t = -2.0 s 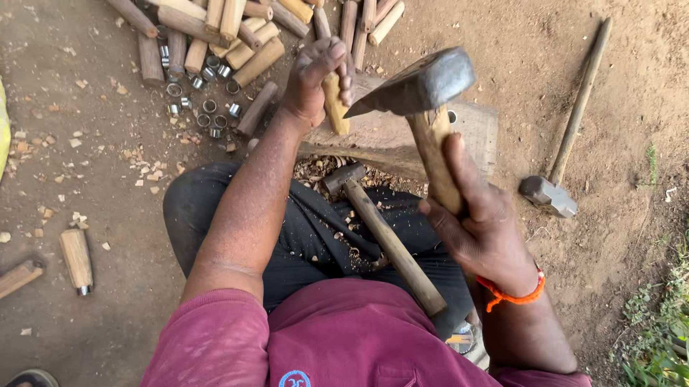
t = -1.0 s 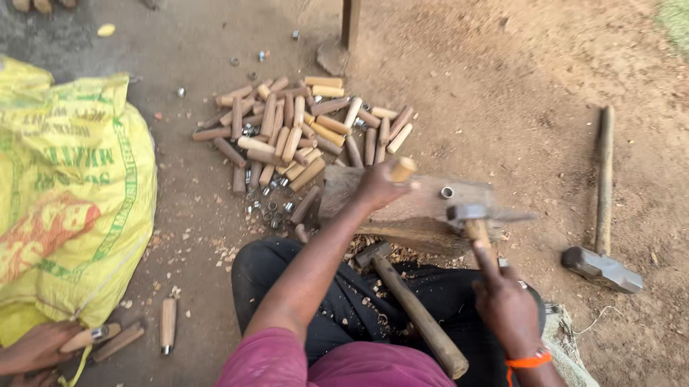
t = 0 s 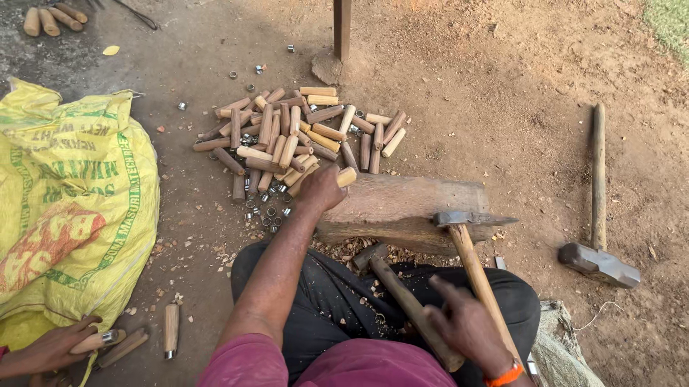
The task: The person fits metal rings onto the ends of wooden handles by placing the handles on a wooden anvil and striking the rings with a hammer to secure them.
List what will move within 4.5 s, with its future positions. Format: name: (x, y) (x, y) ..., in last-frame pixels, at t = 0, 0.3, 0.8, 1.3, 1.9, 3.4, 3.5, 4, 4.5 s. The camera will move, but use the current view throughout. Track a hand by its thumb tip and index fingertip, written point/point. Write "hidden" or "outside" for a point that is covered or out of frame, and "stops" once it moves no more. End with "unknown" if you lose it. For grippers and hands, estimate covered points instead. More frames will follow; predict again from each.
light wooden handle: (340, 180) (347, 181) (311, 155) (329, 169) (336, 174) (338, 173) (336, 171) (326, 172) (333, 219)
small hammer with wooden handle: (409, 304) (405, 306) (411, 264) (402, 261) (410, 210) hidden (509, 168) (422, 281) (431, 322)
shiny metal ring: (435, 198) (435, 198) (435, 198) hidden hidden hidden hidden hidden (335, 188)
left hand: (345, 194)/(337, 177) (350, 194)/(343, 179) (323, 165)/(320, 151) (339, 179)/(337, 161) (348, 188)/(340, 165) (347, 186)/(340, 164) (347, 186)/(339, 165) (329, 171)/(321, 157) (321, 215)/(333, 195)
right hand: (428, 310)/(436, 278) (401, 308)/(401, 284) (422, 315)/(429, 258) (406, 299)/(416, 249) (416, 267)/(435, 208) (406, 252)/(430, 182) (389, 242)/(404, 176) (417, 302)/(426, 244) (423, 338)/(421, 281)

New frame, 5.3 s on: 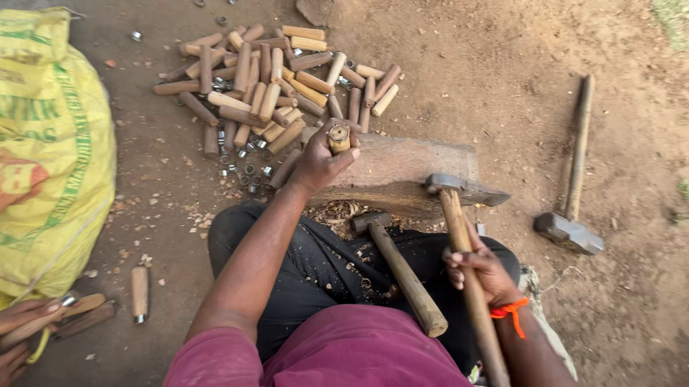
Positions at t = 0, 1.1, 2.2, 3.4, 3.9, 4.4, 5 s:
light wooden handle: (340, 141) (356, 144) (351, 146) (390, 192) stops
long-handled adze with pointed blade: (469, 274) (403, 169) (380, 173) (441, 208) (415, 186) (412, 196) (424, 185)
shiny metal ring: (339, 132) (356, 137) hidden (378, 167) (378, 162) (373, 169) (377, 169)
left hand: (358, 153)/(356, 136) (369, 152)/(363, 140) (367, 150)/(363, 135) (398, 187)/(402, 191) (395, 183)/(400, 185) (394, 177)/(400, 186) (402, 188)/(401, 191)
right hand: (449, 260)/(456, 213) (408, 172)/(397, 98) (401, 192)/(380, 137) (436, 229)/(449, 175) (418, 215)/(428, 161) (418, 220)/(428, 168) (428, 211)/(449, 156)

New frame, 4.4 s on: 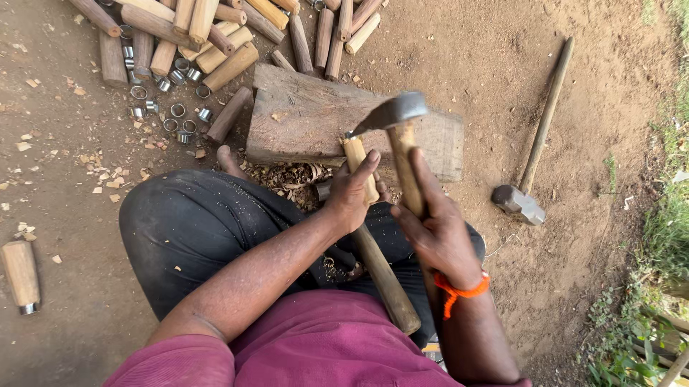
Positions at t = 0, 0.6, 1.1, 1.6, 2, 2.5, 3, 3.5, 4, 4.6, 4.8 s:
long-handled adze with pointed blade: (420, 215) (445, 212) (445, 216) (454, 215) (459, 217) (461, 219) (468, 217) (461, 213) (440, 216) (410, 211) (423, 209)
left hand: (376, 152)/(378, 161) (382, 165)/(377, 166) (373, 159)/(376, 169) (373, 163)/(375, 170) (377, 165)/(376, 173) (378, 163)/(377, 170) (373, 164)/(376, 171) (367, 165)/(375, 170) (367, 162)/(374, 169) (363, 157)/(372, 166) (370, 153)/(376, 159)
right hand: (401, 215)/(423, 155) (421, 216)/(464, 157) (423, 223)/(468, 164) (428, 221)/(480, 158) (435, 225)/(486, 166) (434, 228)/(487, 167) (443, 228)/(500, 167) (431, 221)/(487, 163) (414, 226)/(458, 165) (406, 219)/(432, 159) (407, 219)/(437, 159)

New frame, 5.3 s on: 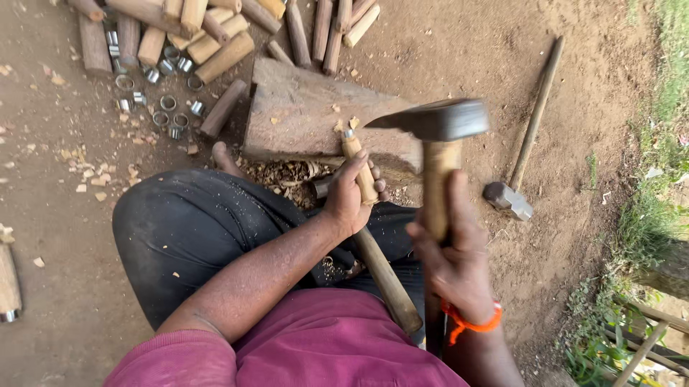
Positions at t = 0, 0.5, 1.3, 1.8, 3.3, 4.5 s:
light wooden handle: (360, 169) (377, 181) (459, 273) (489, 220) (336, 102) (338, 126)
long-handled adze with pointed blade: (436, 226) (450, 244) (549, 345) (549, 345) (448, 240) (460, 254)
shiny metal ring: (348, 133) (385, 158) (435, 170) (472, 178) (335, 143) (332, 160)
left hand: (363, 155)/(370, 163) (393, 187)/(393, 173) (490, 242)/(472, 240) (349, 92)/(345, 75) (340, 68)/(347, 70) (352, 99)/(350, 103)
right hand: (410, 223)/(455, 163) (437, 212)/(455, 179) (464, 295)/(453, 273) (482, 247)/(501, 236) (429, 218)/(457, 171) (418, 248)/(457, 192)

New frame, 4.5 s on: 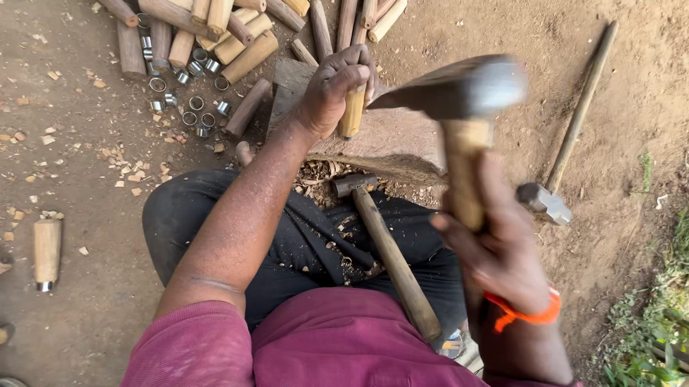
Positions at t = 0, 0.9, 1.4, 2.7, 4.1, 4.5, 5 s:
long-handled adze with pointed blade: (469, 213) (461, 217) (456, 220) (451, 215) (419, 214) (424, 213) (423, 209)
left hand: (368, 72)/(366, 78) (365, 69)/(367, 72) (363, 74)/(363, 78) (363, 68)/(361, 77) (360, 70)/(360, 74) (362, 72)/(358, 75) (355, 56)/(355, 70)
right hand: (434, 225)/(474, 159) (438, 221)/(474, 152) (431, 222)/(466, 153) (427, 216)/(461, 149) (402, 215)/(419, 148) (406, 219)/(425, 151) (407, 216)/(424, 152)

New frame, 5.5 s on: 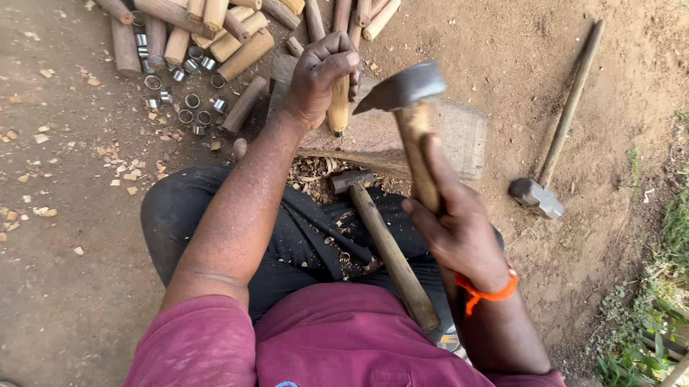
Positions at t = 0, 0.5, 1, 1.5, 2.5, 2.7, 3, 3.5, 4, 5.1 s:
light wooden handle: (339, 96) (346, 97) (347, 99) (347, 98) (356, 94) (357, 101) (351, 94) (348, 100) (351, 97) (354, 102)
long-handled adze with pointed blade: (432, 202) (428, 206) (427, 206) (417, 206) (431, 212) (432, 209) (430, 202) (422, 209) (429, 210) (421, 212)
shiny metal ring: (338, 133) (341, 135) (343, 137) (348, 138) (352, 132) (352, 133) (351, 134) (350, 136) (352, 134) (350, 140)
left hand: (358, 62)/(352, 70) (364, 59)/(355, 67) (368, 55)/(357, 68) (363, 58)/(357, 69) (376, 61)/(365, 69) (374, 57)/(367, 71) (356, 46)/(362, 59) (367, 67)/(362, 76) (367, 65)/(361, 73) (372, 62)/(367, 73)
right hand: (409, 210)/(432, 143) (403, 212)/(424, 146) (410, 215)/(429, 152) (406, 212)/(427, 148) (403, 212)/(415, 144) (410, 211)/(419, 146) (407, 209)/(424, 145) (410, 213)/(433, 147) (407, 215)/(426, 148) (405, 216)/(420, 152)

